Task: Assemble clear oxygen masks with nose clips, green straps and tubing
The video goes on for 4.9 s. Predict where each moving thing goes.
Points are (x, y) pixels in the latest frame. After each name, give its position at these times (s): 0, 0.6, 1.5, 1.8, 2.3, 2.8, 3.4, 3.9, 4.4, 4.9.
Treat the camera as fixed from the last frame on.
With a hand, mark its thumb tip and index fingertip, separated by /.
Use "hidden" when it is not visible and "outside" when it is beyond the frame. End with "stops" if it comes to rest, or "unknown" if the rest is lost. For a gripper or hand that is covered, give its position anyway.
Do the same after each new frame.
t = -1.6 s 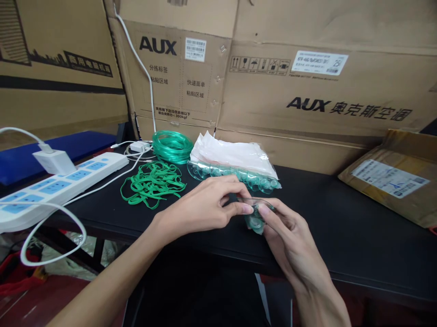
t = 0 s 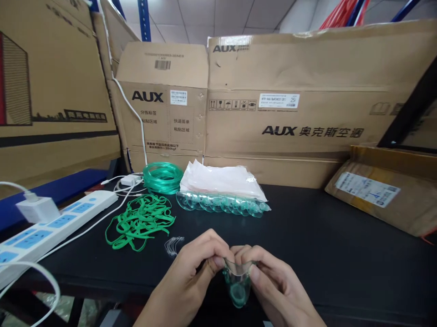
clear oxygen mask with nose clip: (238, 282) (236, 259) (236, 230) (231, 234) (227, 252) (229, 253) (245, 255) stops
green elastic strap: hidden hidden hidden hidden hidden (130, 182) (201, 230) (210, 238) (211, 226) (208, 215)
left hand: (226, 251)/(231, 277) (230, 258)/(233, 266) (234, 212)/(238, 225) (217, 211)/(214, 226) (143, 215)/(143, 218) (138, 162)/(135, 166) (218, 210)/(215, 217) (225, 218)/(220, 222) (223, 199)/(218, 205) (208, 190)/(207, 198)
right hand: (248, 260)/(240, 279) (233, 234)/(229, 240) (225, 229)/(219, 208) (227, 237)/(222, 218) (226, 248)/(224, 241) (228, 249)/(225, 241) (242, 250)/(239, 240) (233, 237)/(230, 232) (226, 225)/(216, 225) (246, 218)/(244, 221)

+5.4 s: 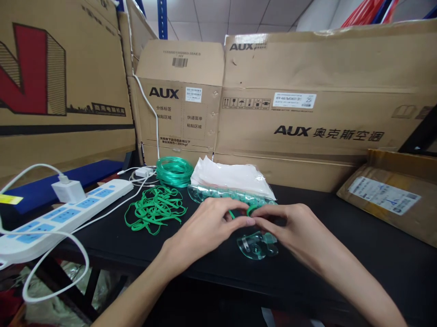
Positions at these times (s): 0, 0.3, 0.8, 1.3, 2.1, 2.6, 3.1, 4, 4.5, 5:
clear oxygen mask with nose clip: (257, 245) (257, 245) (257, 245) (263, 215) (258, 209) (259, 207) (255, 204) (248, 209) (245, 209) (244, 210)
green elastic strap: (242, 212) (242, 213) (230, 231) (229, 223) (231, 228) (235, 224) (235, 222) (238, 221) (239, 211) (238, 209)
left hand: (254, 216)/(251, 211) (252, 218)/(258, 194) (248, 214)/(250, 216) (242, 202)/(241, 206) (247, 206)/(246, 212) (245, 203)/(245, 210) (246, 203)/(246, 210) (246, 203)/(244, 206) (255, 212)/(250, 194) (246, 210)/(245, 201)
right hand: (252, 216)/(249, 224) (250, 216)/(247, 225) (251, 216)/(247, 221) (256, 210)/(252, 207) (256, 197)/(256, 197) (257, 194)/(258, 193) (255, 195)/(254, 193) (249, 198)/(249, 202) (248, 199)/(253, 205) (257, 195)/(264, 202)

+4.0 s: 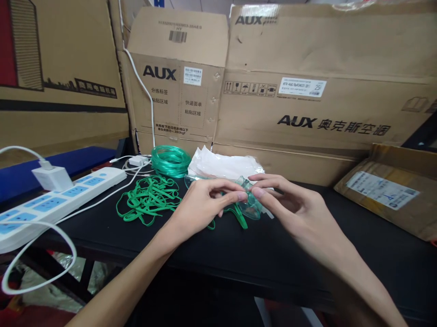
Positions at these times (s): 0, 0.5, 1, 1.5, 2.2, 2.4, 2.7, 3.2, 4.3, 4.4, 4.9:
clear oxygen mask with nose clip: (253, 201) (249, 200) (248, 202) (248, 197) (265, 205) (262, 203) (274, 197) (368, 179) (275, 185) stops
green elastic strap: (238, 213) (239, 203) (239, 201) (241, 197) (227, 210) (227, 209) (234, 204) (269, 168) (233, 211) (232, 205) (231, 208)
left hand: (248, 195)/(244, 197) (258, 204)/(252, 185) (247, 202)/(246, 193) (240, 200)/(239, 192) (215, 208)/(207, 213) (221, 215)/(210, 218) (226, 207)/(220, 211) (182, 141)/(183, 150) (242, 178)/(244, 169) (241, 177)/(243, 169) (236, 178)/(246, 171)
right hand: (252, 189)/(251, 193) (251, 191)/(255, 196) (261, 186)/(268, 194) (283, 174)/(288, 181) (249, 203)/(246, 188) (248, 204)/(247, 191) (263, 195)/(264, 182) (357, 183)/(360, 161) (257, 208)/(258, 176) (255, 210)/(255, 178) (253, 209)/(253, 177)

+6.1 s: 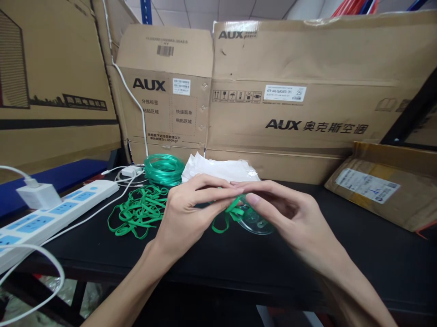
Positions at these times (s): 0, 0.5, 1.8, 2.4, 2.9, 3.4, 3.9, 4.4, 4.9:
clear oxygen mask with nose clip: (254, 215) (254, 212) (246, 201) (248, 190) (299, 179) (249, 214) (247, 228) (250, 230) (250, 231)
green elastic strap: (227, 216) (233, 217) (251, 190) (238, 196) (252, 190) (224, 235) (220, 247) (223, 250) (223, 250)
coil of green oxygen tubing: hidden hidden hidden hidden hidden hidden hidden (163, 158) (161, 145)
left hand: (234, 197)/(246, 190) (236, 199)/(249, 189) (234, 204)/(232, 195) (230, 197)/(233, 196) (227, 203)/(227, 195) (210, 195)/(207, 198) (156, 157)/(151, 153) (154, 149)/(150, 143) (156, 133)/(150, 139)
right hand: (245, 198)/(236, 191) (245, 198)/(246, 203) (316, 165)/(316, 171) (262, 178)/(254, 168) (287, 173)/(288, 167) (243, 212)/(240, 204) (246, 229)/(240, 219) (248, 229)/(243, 220) (249, 229)/(243, 220)

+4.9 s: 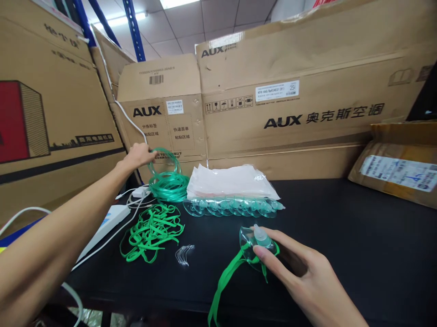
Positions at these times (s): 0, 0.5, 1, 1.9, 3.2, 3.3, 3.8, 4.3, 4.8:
clear oxygen mask with nose clip: (257, 247) (270, 241) (303, 284) (280, 281) (261, 257) (260, 258) (258, 261) stops
green elastic strap: (229, 272) (237, 268) (293, 317) (276, 311) (262, 295) (260, 295) (259, 298) (259, 302) (258, 305)
coil of green oxygen tubing: (164, 163) (176, 137) (249, 256) (249, 262) (227, 259) (227, 260) (231, 259) (234, 259) (235, 261)
left hand: (157, 154)/(153, 160) (160, 127)/(161, 134) (228, 235)/(222, 224) (239, 271)/(246, 277) (229, 242)/(233, 242) (229, 244)/(233, 245) (232, 245)/(234, 244) (232, 240)/(236, 248) (231, 241)/(235, 249)
right hand: (254, 246)/(249, 235) (265, 240)/(258, 226) (293, 271)/(281, 261) (272, 269)/(266, 264) (248, 250)/(245, 238) (246, 249)/(244, 238) (246, 256)/(244, 242) (245, 254)/(244, 243) (245, 253)/(245, 250)

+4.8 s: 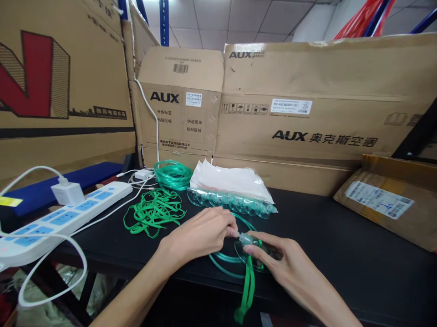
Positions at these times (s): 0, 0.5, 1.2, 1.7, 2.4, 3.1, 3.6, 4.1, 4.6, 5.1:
clear oxygen mask with nose clip: (252, 251) (252, 250) (260, 234) (256, 230) (252, 229) (261, 220) (264, 215) (275, 216) (291, 217) (292, 216)
green elastic strap: (249, 283) (250, 285) (266, 278) (272, 265) (266, 245) (267, 225) (276, 242) (286, 239) (303, 238) (302, 236)
coil of green oxygen tubing: (233, 246) (233, 247) (230, 249) (229, 249) (246, 270) (248, 263) (247, 263) (260, 268) (266, 258) (265, 257)
left hand: (232, 230)/(234, 237) (232, 231)/(233, 238) (238, 233)/(234, 240) (216, 222)/(211, 218) (225, 231)/(224, 230) (238, 224)/(232, 219) (238, 219)/(241, 213) (254, 232)/(255, 215) (264, 199)/(257, 197) (267, 189)/(261, 182)
right hand: (244, 240)/(241, 240) (242, 240)/(239, 235) (250, 235)/(251, 216) (269, 232)/(270, 235) (246, 233)/(257, 217) (262, 226)/(267, 205) (263, 223)/(271, 208) (275, 221)/(270, 215) (293, 218)/(283, 211) (297, 218)/(288, 215)

